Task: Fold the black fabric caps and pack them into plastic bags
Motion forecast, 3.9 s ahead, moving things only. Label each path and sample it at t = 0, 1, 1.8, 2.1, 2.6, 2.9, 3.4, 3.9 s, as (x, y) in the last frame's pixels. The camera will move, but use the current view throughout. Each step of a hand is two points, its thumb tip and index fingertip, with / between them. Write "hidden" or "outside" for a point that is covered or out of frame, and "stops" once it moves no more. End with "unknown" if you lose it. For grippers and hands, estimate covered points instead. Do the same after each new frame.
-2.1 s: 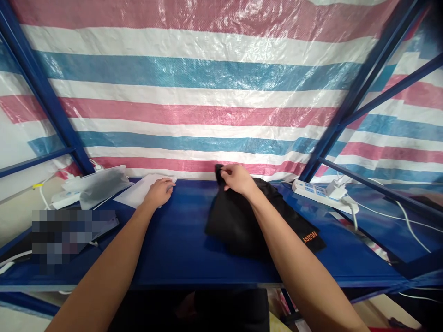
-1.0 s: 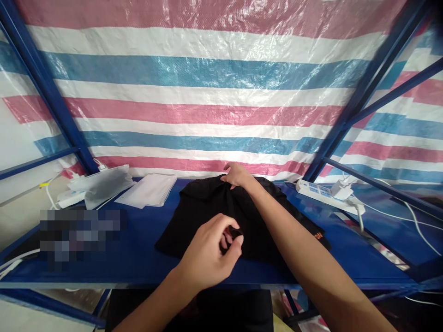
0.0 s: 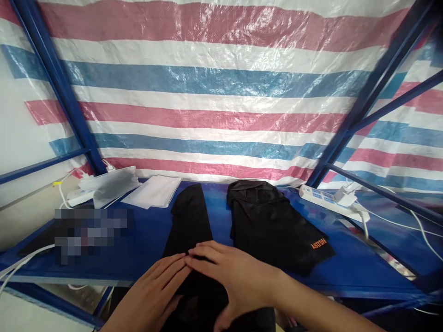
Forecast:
black fabric cap: (190, 231) (200, 208) (203, 201) (203, 201) (202, 198) (202, 195) (202, 191) (197, 185)
left hand: (174, 292)/(196, 264) (199, 206)/(204, 204) (205, 201)/(208, 187) (201, 215)/(205, 188) (201, 212)/(203, 192) (201, 205)/(199, 191) (203, 196)/(197, 185) (199, 187)/(196, 184)
right hand: (213, 326)/(185, 258) (201, 192)/(204, 196) (206, 217)/(204, 185) (208, 219)/(203, 186) (205, 213)/(206, 194) (206, 205)/(209, 191) (210, 193)/(213, 177) (207, 195)/(205, 177)

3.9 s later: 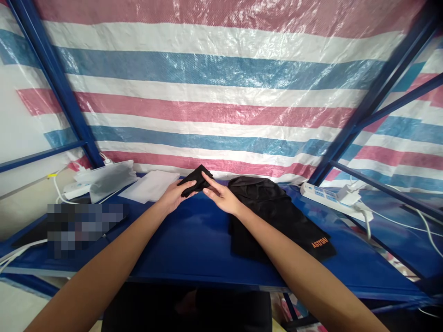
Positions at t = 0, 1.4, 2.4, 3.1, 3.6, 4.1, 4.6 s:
black fabric cap: (195, 181) (212, 183) (193, 201) (201, 190) (204, 194) (207, 187) (211, 177)
translucent plastic bag: (150, 186) (151, 185) (189, 176) (186, 179) (190, 171) (196, 173) (206, 165)
left hand: (197, 183)/(195, 180) (166, 183)/(164, 188) (186, 187)/(185, 190) (191, 192)/(200, 170) (193, 197)/(210, 173) (197, 202)/(217, 179) (197, 180)/(191, 185)
right hand: (205, 192)/(203, 173) (208, 189)/(214, 169) (198, 206)/(190, 191) (204, 199)/(196, 189) (205, 195)/(197, 185) (208, 187)/(216, 180) (214, 179)/(229, 167)

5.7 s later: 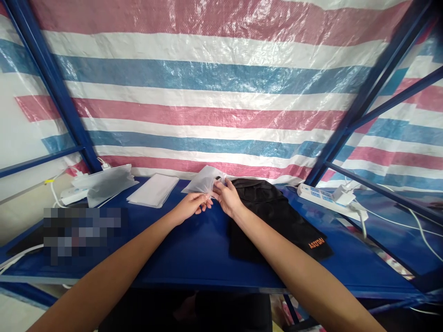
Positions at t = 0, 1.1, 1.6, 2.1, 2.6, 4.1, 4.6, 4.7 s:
black fabric cap: (210, 184) (197, 184) (198, 192) (200, 187) (199, 188) hidden hidden hidden
translucent plastic bag: (206, 182) (198, 184) (197, 190) (201, 186) (200, 187) (116, 190) stops
left hand: (211, 194)/(211, 204) (176, 175)/(177, 179) (194, 186)/(200, 186) (178, 179)/(181, 179) (182, 177)/(184, 176) (184, 194)/(185, 187) (176, 189)/(177, 187) (176, 189)/(177, 186)
right hand: (214, 181)/(220, 177) (216, 182)/(214, 179) (207, 187)/(208, 186) (221, 176)/(227, 175) (215, 180)/(223, 174) (148, 179)/(151, 170) (231, 199)/(231, 186) (233, 197)/(232, 187)

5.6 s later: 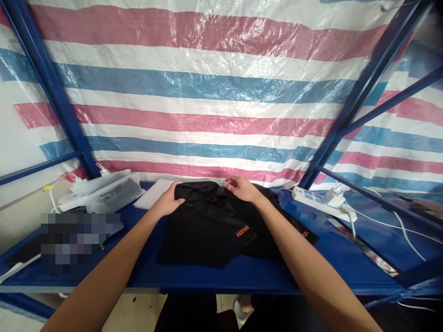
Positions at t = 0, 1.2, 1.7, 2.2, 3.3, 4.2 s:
black fabric cap with orange logo: (204, 223) (187, 229) (178, 230) (183, 235) (202, 201) (199, 206)
left hand: (185, 199)/(179, 180) (175, 228)/(171, 231) (176, 276)/(185, 241) (161, 269)/(171, 253) (202, 204)/(204, 192) (197, 215)/(198, 192)
right hand: (223, 186)/(223, 185) (188, 183)/(198, 187) (188, 202)/(186, 198) (189, 293)/(197, 270) (199, 210)/(197, 193) (206, 225)/(199, 193)

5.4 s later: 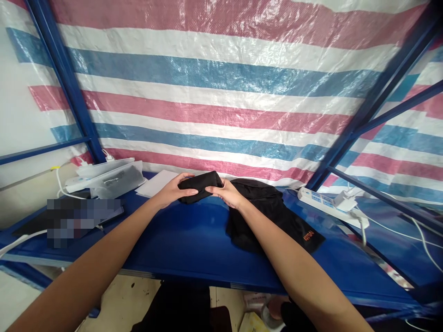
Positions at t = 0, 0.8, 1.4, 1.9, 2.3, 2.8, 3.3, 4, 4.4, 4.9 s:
black fabric cap with orange logo: (199, 186) (200, 179) (216, 177) (202, 189) (202, 192) (207, 186) (205, 182) (212, 180) (210, 176) (200, 174)
translucent plastic bag: (156, 184) (156, 184) (163, 182) (178, 178) (185, 174) (188, 177) (189, 177) (194, 180) (192, 176) (197, 171)
left hand: (197, 191)/(195, 177) (204, 193)/(200, 176) (176, 185)/(176, 188) (184, 186)/(184, 174) (186, 192)/(201, 173) (191, 197)/(209, 174) (190, 196)/(205, 171) (203, 197)/(217, 175) (203, 196)/(218, 175) (199, 177)/(195, 181)
right hand: (206, 189)/(205, 185) (200, 185)/(202, 171) (213, 178)/(218, 171) (202, 184)/(199, 179) (201, 190)/(197, 184) (202, 181)/(206, 174) (200, 186)/(203, 171) (205, 182)/(209, 180) (209, 180)/(209, 174) (202, 182)/(207, 177)

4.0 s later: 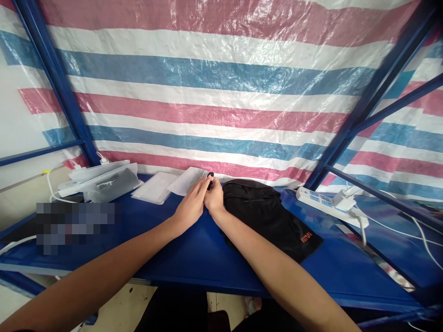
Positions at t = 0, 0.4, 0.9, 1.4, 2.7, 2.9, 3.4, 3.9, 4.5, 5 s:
black fabric cap with orange logo: (208, 181) (206, 177) (195, 175) (192, 178) (195, 181) (192, 180) (195, 184) (193, 185) (195, 192) (196, 194)
translucent plastic bag: (188, 182) (186, 178) (191, 172) (191, 174) (195, 181) (193, 181) (193, 184) (192, 184) (194, 191) (195, 192)
left hand: (198, 198)/(212, 176) (199, 198)/(213, 176) (194, 178)/(190, 183) (186, 179)/(188, 187) (191, 188)/(190, 198) (187, 188)/(185, 197) (188, 189)/(188, 175) (183, 176)/(183, 180) (194, 184)/(196, 184) (190, 178)/(192, 180)
right hand: (200, 183)/(205, 181) (205, 181)/(205, 176) (197, 183)/(202, 178) (200, 185)/(192, 181) (195, 197)/(191, 192) (193, 196)/(190, 190) (212, 186)/(207, 186) (214, 175)/(216, 165) (208, 180)/(208, 179) (206, 178)/(206, 177)

